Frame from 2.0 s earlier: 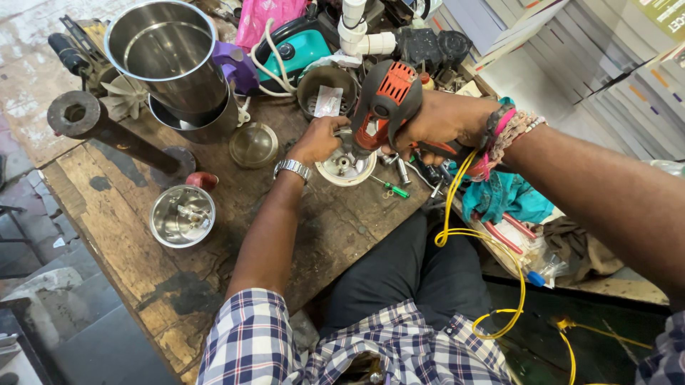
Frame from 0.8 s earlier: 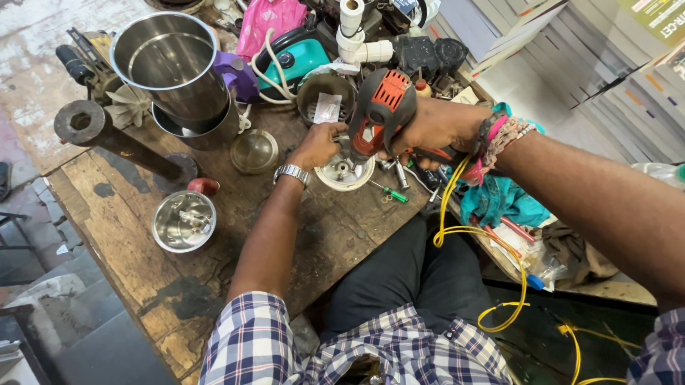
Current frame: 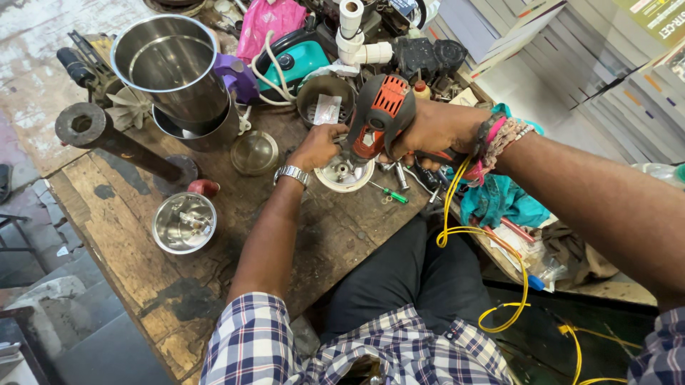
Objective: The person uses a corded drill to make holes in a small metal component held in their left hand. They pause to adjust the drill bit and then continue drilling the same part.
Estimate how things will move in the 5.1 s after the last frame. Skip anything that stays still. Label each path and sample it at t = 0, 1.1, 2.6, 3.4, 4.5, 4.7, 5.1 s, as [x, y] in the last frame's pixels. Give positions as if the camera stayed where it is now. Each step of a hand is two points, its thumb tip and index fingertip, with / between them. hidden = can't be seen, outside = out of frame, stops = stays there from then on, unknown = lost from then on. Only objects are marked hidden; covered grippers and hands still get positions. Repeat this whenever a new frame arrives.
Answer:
red and black corded drill: [382, 114] [386, 110] [420, 124] [415, 129] [386, 114] [386, 115] [370, 102]
right hand: [391, 160]/[386, 154] [392, 155]/[384, 151] [423, 165]/[404, 143] [416, 171]/[406, 157] [403, 157]/[404, 156] [406, 157]/[401, 155] [390, 143]/[385, 139]

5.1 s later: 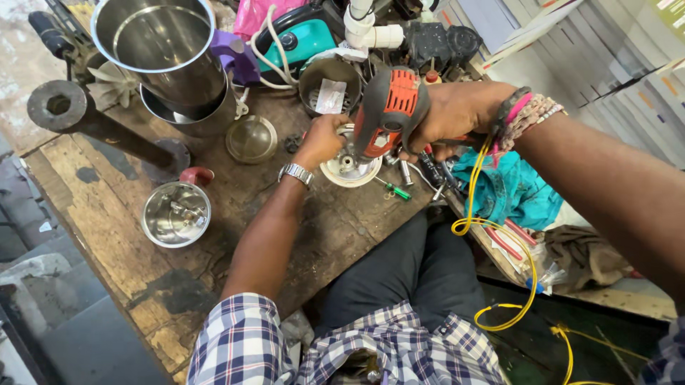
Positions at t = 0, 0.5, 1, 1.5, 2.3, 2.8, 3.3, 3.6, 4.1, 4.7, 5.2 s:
right hand: [411, 157]/[404, 151] [400, 162]/[404, 157] [397, 165]/[410, 158] [398, 166]/[408, 161] [394, 167]/[412, 162] [395, 168]/[406, 159] [396, 167]/[406, 162] [397, 168]/[408, 164] [395, 166]/[406, 161] [396, 165]/[402, 161] [398, 165]/[398, 161]

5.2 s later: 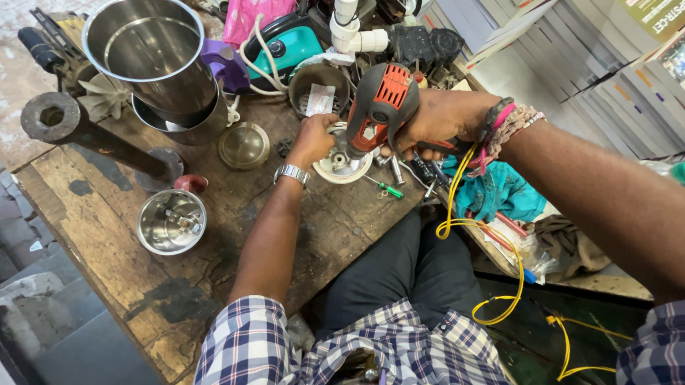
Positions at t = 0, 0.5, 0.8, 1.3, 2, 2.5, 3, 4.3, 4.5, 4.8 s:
right hand: [391, 154]/[390, 152] [390, 157]/[392, 152] [389, 156]/[389, 152] [394, 158]/[394, 156] [390, 161]/[392, 156] [393, 153]/[385, 152] [386, 157]/[389, 154] [397, 163]/[387, 154] stops

